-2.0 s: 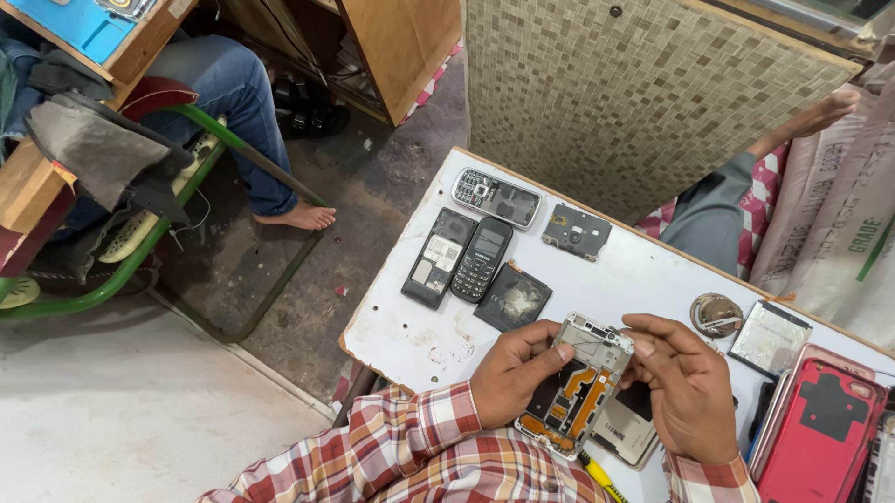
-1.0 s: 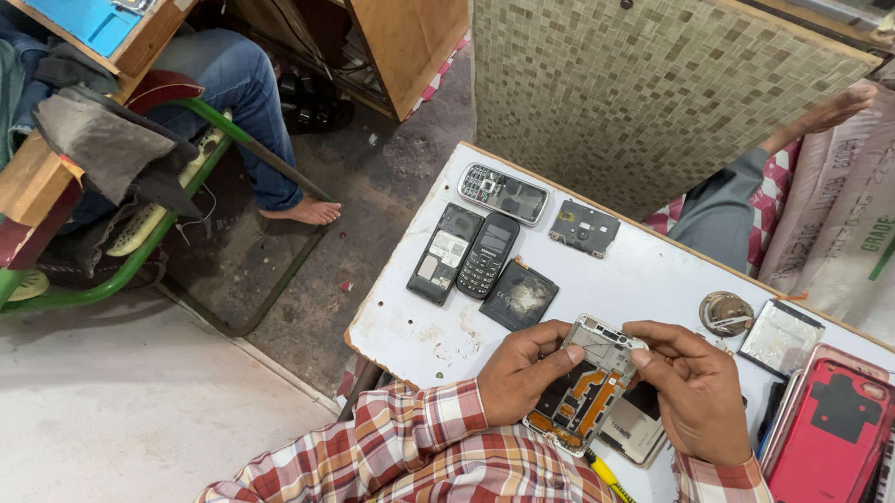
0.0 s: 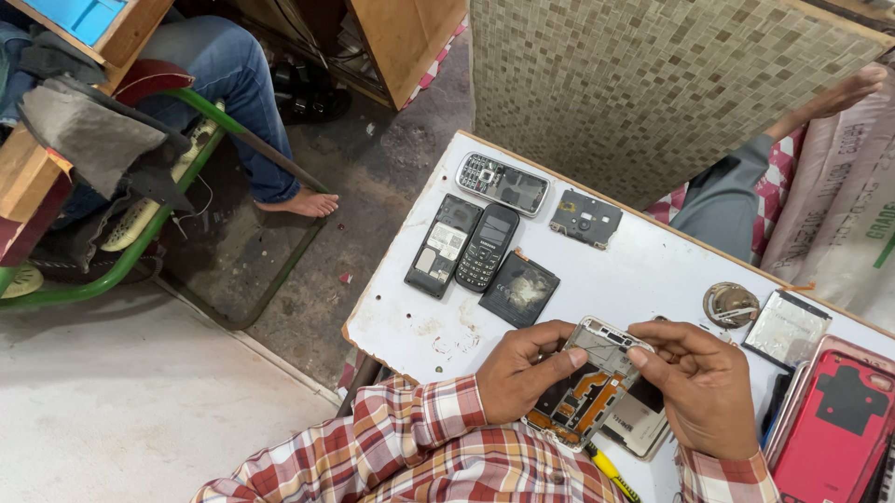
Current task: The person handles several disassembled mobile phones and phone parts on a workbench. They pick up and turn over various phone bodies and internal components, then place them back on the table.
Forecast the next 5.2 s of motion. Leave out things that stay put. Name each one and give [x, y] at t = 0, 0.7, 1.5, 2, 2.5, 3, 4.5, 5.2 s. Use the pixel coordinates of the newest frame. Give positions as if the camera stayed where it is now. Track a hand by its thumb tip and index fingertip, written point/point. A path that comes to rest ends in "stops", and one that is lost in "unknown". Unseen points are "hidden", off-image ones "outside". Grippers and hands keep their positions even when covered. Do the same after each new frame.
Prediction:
right hand: [638, 360]/[637, 331] [629, 364]/[631, 330] [629, 360]/[632, 328] [631, 359]/[632, 328] [634, 352]/[634, 331] [630, 355]/[631, 338] [618, 357]/[620, 321] [627, 351]/[627, 331]

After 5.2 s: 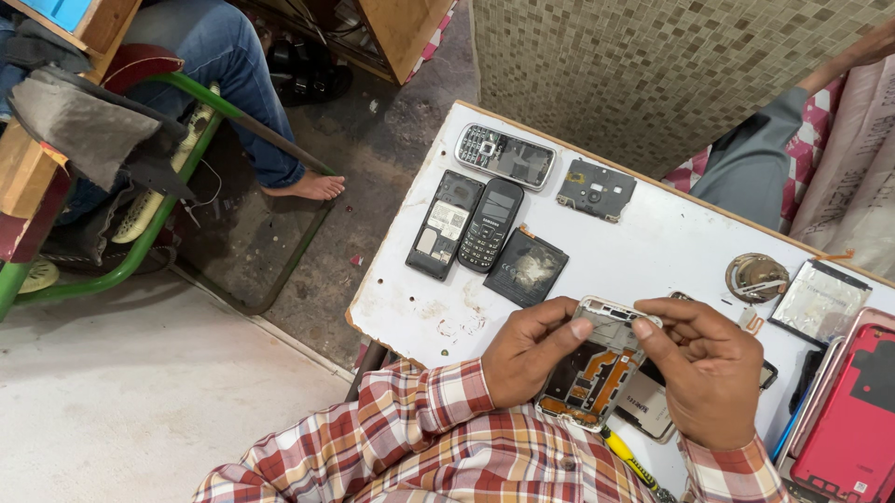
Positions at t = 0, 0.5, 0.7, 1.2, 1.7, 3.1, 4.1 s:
opened smartphone body with orange flex cables: [596, 363] [610, 353] [609, 353] [603, 350] stops
left hand: [583, 327]/[602, 329] [590, 351]/[605, 311] [592, 342]/[605, 309] [583, 323]/[591, 324] [582, 318]/[593, 321] stops
right hand: [641, 327]/[642, 306] [666, 318]/[669, 295] [666, 319]/[669, 296] [660, 320]/[662, 297] [688, 312]/[660, 297] [684, 311]/[661, 294] [642, 319]/[656, 309]

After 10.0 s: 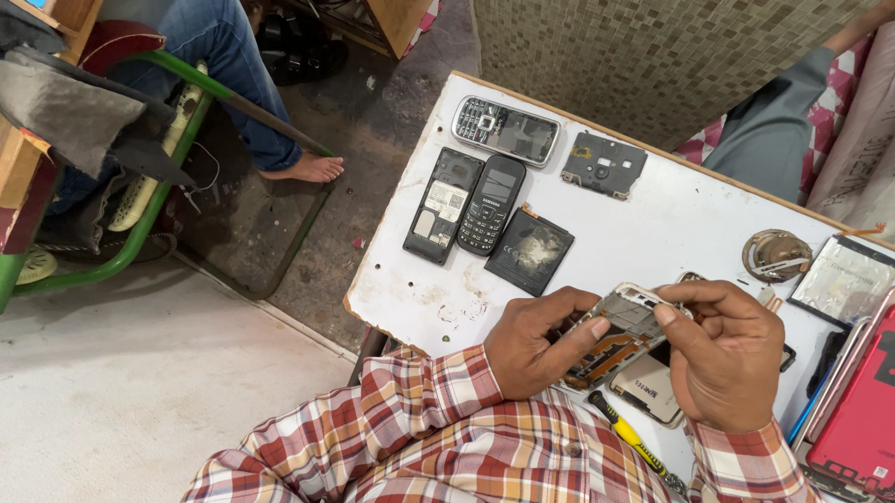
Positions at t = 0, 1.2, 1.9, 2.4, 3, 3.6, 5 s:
opened smartphone body with orange flex cables: [618, 337] [600, 348] [595, 349] stops
right hand: [663, 314]/[667, 294] [637, 333]/[637, 288] [631, 330]/[644, 269] [638, 317]/[646, 283] [628, 328]/[637, 277] [631, 324]/[632, 287] [629, 329]/[632, 294]

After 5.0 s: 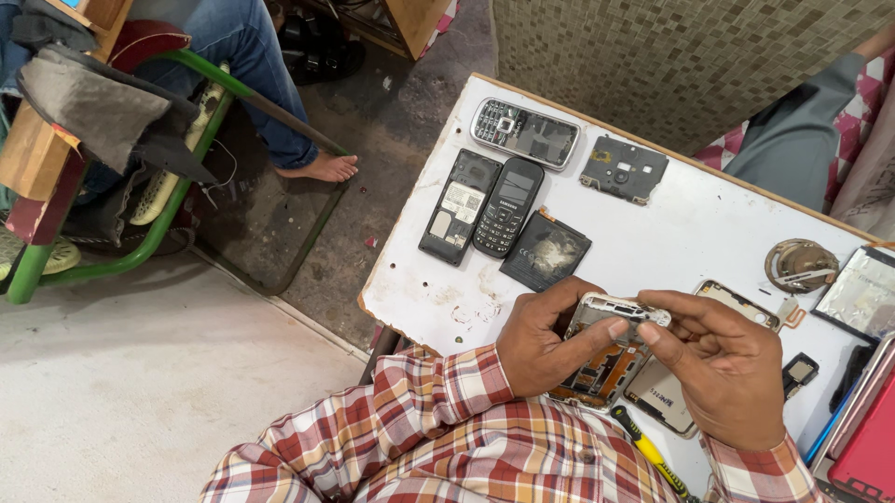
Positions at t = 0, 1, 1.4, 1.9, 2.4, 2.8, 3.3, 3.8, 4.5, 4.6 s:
opened smartphone body with orange flex cables: [606, 352] [623, 344] [644, 324] [635, 330] [648, 341] [642, 342] [629, 314] [626, 307] [455, 231] [441, 237]
left hand: [615, 329]/[614, 314] [622, 339]/[630, 298] [611, 333]/[628, 291] [611, 336]/[621, 298] [614, 341]/[623, 311] [620, 340]/[630, 315] [606, 316]/[614, 290] [602, 308]/[610, 285] [436, 238]/[438, 216] [422, 245]/[423, 221]
right hand: [646, 332]/[649, 297] [680, 313]/[680, 285] [713, 294]/[715, 278] [698, 305]/[702, 284] [703, 312]/[738, 303] [698, 311]/[722, 292] [714, 303]/[721, 266] [717, 301]/[720, 266] outside/[892, 351] outside/[883, 351]

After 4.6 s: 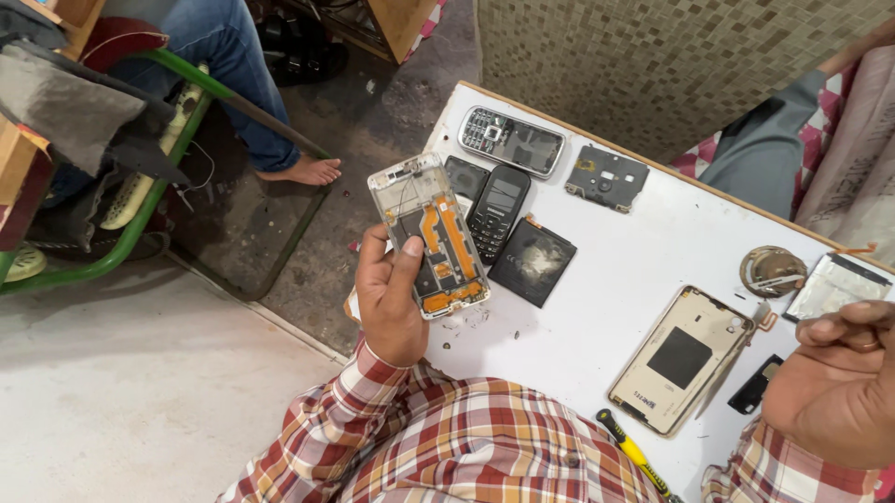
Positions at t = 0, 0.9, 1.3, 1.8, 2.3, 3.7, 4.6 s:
opened smartphone body with orange flex cables: [429, 236] [555, 313] [557, 312] [553, 306] [555, 306] [575, 306] [596, 350]
gold phone back cover: [681, 359] [681, 359] [673, 360] [656, 360] [645, 344] [605, 320] [608, 355]
left hand: [411, 244]/[411, 220] [533, 319]/[541, 294] [536, 317]/[542, 294] [535, 311]/[544, 286] [534, 312]/[543, 286] [558, 311]/[583, 298] [603, 406]/[596, 324]
right hand: [886, 336]/[851, 348] [692, 317]/[706, 308] [624, 334]/[658, 354] [645, 361]/[655, 365] [680, 342]/[697, 319] [640, 336]/[680, 258] [622, 345]/[649, 273]

